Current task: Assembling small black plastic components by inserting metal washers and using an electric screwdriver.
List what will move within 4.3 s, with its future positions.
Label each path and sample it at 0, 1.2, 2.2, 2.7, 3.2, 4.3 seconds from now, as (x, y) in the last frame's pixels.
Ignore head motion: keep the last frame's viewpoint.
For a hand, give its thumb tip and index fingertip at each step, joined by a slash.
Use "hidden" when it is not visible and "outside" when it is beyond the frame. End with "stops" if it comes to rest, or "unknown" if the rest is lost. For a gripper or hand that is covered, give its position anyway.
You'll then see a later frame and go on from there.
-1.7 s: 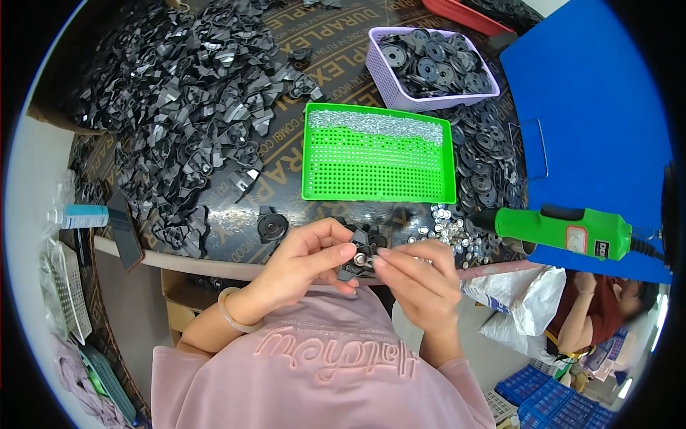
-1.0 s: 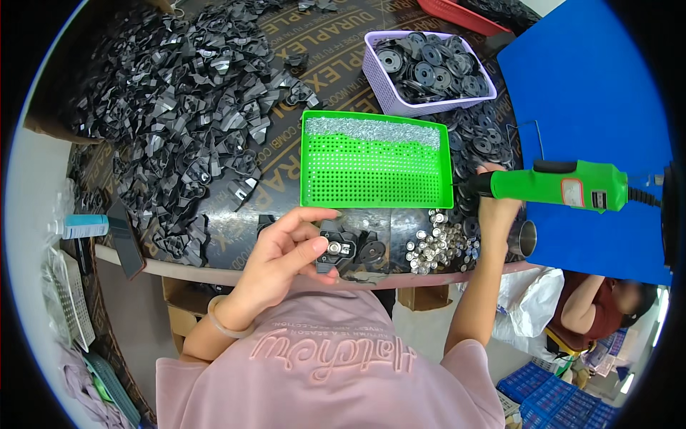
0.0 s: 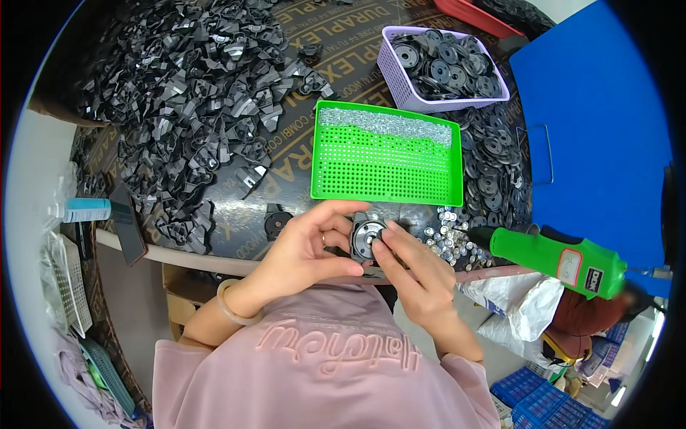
green electric screwdriver: (557, 257) (548, 214) (428, 142) (469, 168) (453, 205) (433, 143)
black plastic base piece: (364, 238) (304, 120) (285, 190) (302, 203) (311, 208) (299, 206)
small metal washer: (369, 239) (307, 120) (287, 189) (303, 203) (314, 208) (301, 204)
black plastic disc: (369, 239) (307, 120) (287, 189) (303, 203) (314, 208) (301, 204)
left hand: (358, 271)/(367, 204) (309, 124)/(307, 102) (292, 208)/(289, 169) (310, 226)/(306, 182) (318, 232)/(315, 187) (309, 226)/(304, 181)
right hand: (385, 260)/(381, 243) (556, 244)/(547, 156) (355, 130)/(380, 113) (402, 149)/(446, 116) (387, 197)/(411, 151) (362, 125)/(385, 108)

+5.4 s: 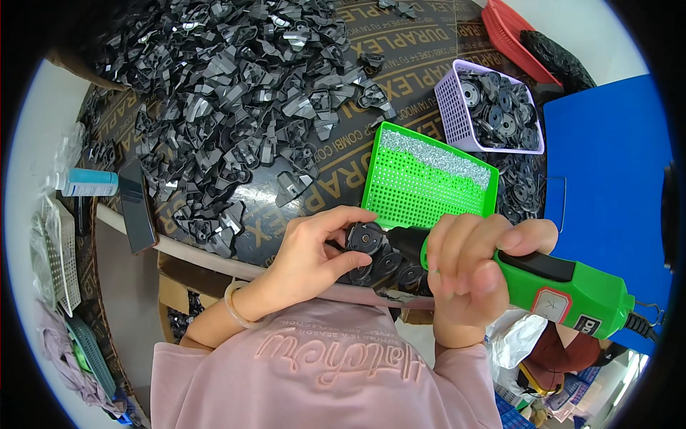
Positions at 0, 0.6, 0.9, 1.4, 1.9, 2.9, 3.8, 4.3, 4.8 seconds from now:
green electric screwdriver: (536, 284) (524, 292) (536, 284) (489, 213) (530, 303) (503, 358) (484, 225) (499, 245) (510, 297)
black plastic base piece: (362, 239) (362, 249) (359, 241) (345, 223) (356, 227) (305, 282) hidden hidden hidden
small metal washer: (366, 239) (365, 248) (363, 241) (347, 222) (359, 226) (306, 281) hidden hidden hidden
black plastic disc: (366, 239) (365, 248) (363, 241) (347, 222) (359, 226) (306, 281) hidden hidden hidden
round black plastic assembly: hidden hidden hidden hidden hidden (319, 240) (312, 235) (330, 236) (347, 237)
left hand: (363, 259)/(370, 219) (360, 267)/(371, 228) (360, 260)/(363, 221) (348, 244)/(348, 202) (357, 248)/(359, 207) (294, 304)/(305, 264) (319, 236)/(306, 219) (336, 229)/(337, 212) (351, 263)/(356, 216)
right hand: (489, 275)/(517, 233) (440, 285)/(490, 254) (486, 276)/(516, 238) (433, 182)/(457, 171) (490, 301)/(517, 258) (461, 395)/(494, 335) (417, 196)/(449, 185) (441, 214)/(479, 200) (444, 288)/(490, 253)

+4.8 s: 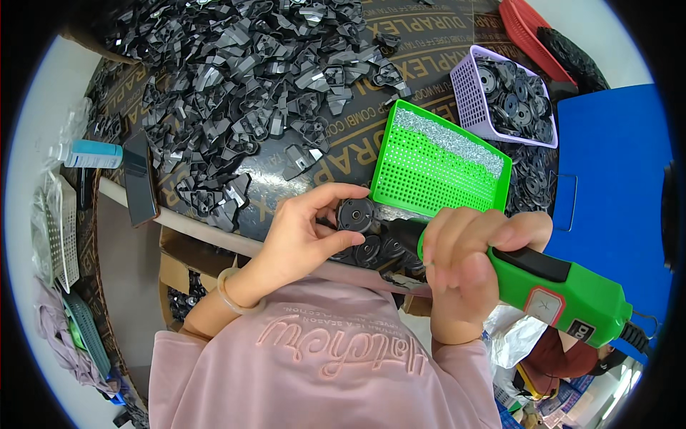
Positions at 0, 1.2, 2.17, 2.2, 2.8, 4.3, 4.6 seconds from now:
green electric screwdriver: (531, 281) (504, 204) (544, 294) (545, 295) (540, 289) (530, 297) (516, 308)
round black plastic assembly: (356, 214) (340, 195) (368, 213) (368, 214) (367, 222) (362, 203) (367, 213)
left hand: (358, 243)/(365, 194) (341, 217)/(344, 175) (362, 238)/(374, 189) (364, 238)/(375, 189) (360, 242)/(371, 202) (362, 227)/(362, 183) (366, 236)/(370, 193)
right hand: (461, 267)/(510, 233) (438, 169)/(465, 159) (519, 283)/(552, 241) (518, 283)/(552, 241) (481, 268)/(514, 241) (513, 304)/(549, 251) (478, 326)/(522, 273)

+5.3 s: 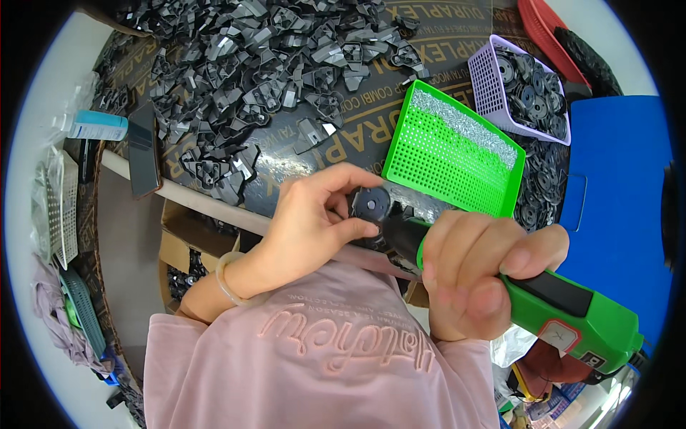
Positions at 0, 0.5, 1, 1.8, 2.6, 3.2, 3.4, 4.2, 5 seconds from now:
green electric screwdriver: (541, 302) (571, 287) (557, 222) (554, 195) (576, 272) (566, 290) (570, 283) (553, 192) (578, 263)
round black plastic assembly: (371, 204) (219, 255) hidden hidden hidden hidden hidden hidden hidden
round black plastic assembly: (347, 225) (347, 225) (347, 225) (377, 194) (404, 207) (403, 213) (402, 209) (399, 200) (404, 204)
left hand: (370, 230)/(374, 190) (221, 273)/(220, 231) (339, 233)/(336, 196) (383, 195)/(385, 172) (399, 226)/(412, 186) (397, 238)/(415, 194) (393, 234)/(411, 188) (394, 230)/(407, 181) (401, 229)/(414, 182)
right hand: (484, 319)/(523, 260) (571, 286)/(589, 251) (535, 184)/(554, 178) (519, 150)/(540, 149) (549, 262)/(570, 232) (519, 289)/(550, 253) (536, 273)/(571, 235) (522, 147)/(544, 143) (542, 250)/(572, 217)

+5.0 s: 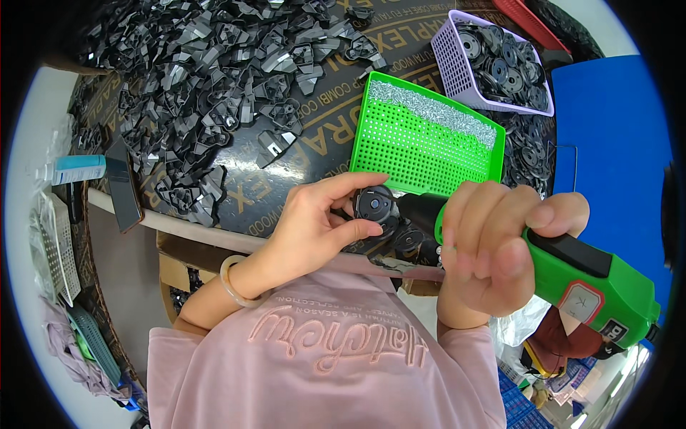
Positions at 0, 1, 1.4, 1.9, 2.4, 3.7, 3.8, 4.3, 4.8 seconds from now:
green electric screwdriver: (557, 268) (560, 310) (560, 310) (553, 311) (573, 262) (545, 303) (545, 309) (532, 331) (534, 341)
round black plastic assembly: (374, 204) (358, 202) (366, 206) (372, 217) (368, 214) (369, 203) (369, 204) (370, 213) (283, 248)
left hand: (375, 229)/(383, 180) (366, 208)/(370, 200) (374, 228)/(377, 188) (373, 241)/(380, 192) (374, 241)/(377, 195) (370, 228)/(370, 183) (370, 229)/(370, 185) (370, 238)/(371, 193) (282, 281)/(288, 233)
right hand: (512, 255)/(548, 213) (531, 306)/(562, 266) (535, 302)/(565, 262) (499, 301)/(537, 258) (546, 243)/(567, 207) (499, 318)/(543, 263) (494, 320)/(537, 264) (469, 336)/(516, 289) (518, 370)/(555, 311)

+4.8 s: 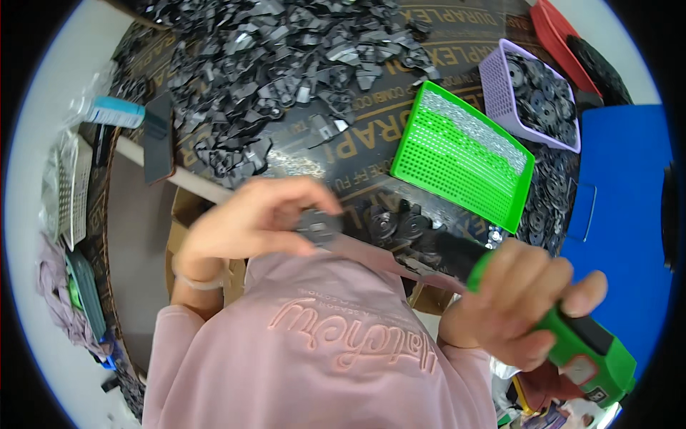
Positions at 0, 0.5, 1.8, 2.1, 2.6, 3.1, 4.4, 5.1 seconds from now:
green electric screwdriver: (557, 327) (585, 284) (583, 248) (562, 278) (563, 282) (585, 252) (576, 262) (567, 288)
round black plastic assembly: (383, 224) (383, 224) (395, 195) (399, 200) (401, 204) (397, 197) (408, 206) (406, 213)
left hand: (309, 259)/(326, 213) (289, 233)/(278, 211) (391, 221)/(403, 178) (396, 222)/(408, 182) (398, 228)/(412, 186) (394, 224)/(407, 180) (394, 230)/(413, 187) (392, 235)/(413, 195)
right hand: (542, 355)/(576, 302) (580, 305)/(606, 232) (566, 217)/(588, 200) (512, 263)/(564, 239) (524, 264)/(549, 242) (558, 224)/(584, 204) (530, 245)/(576, 218) (517, 273)/(552, 238)

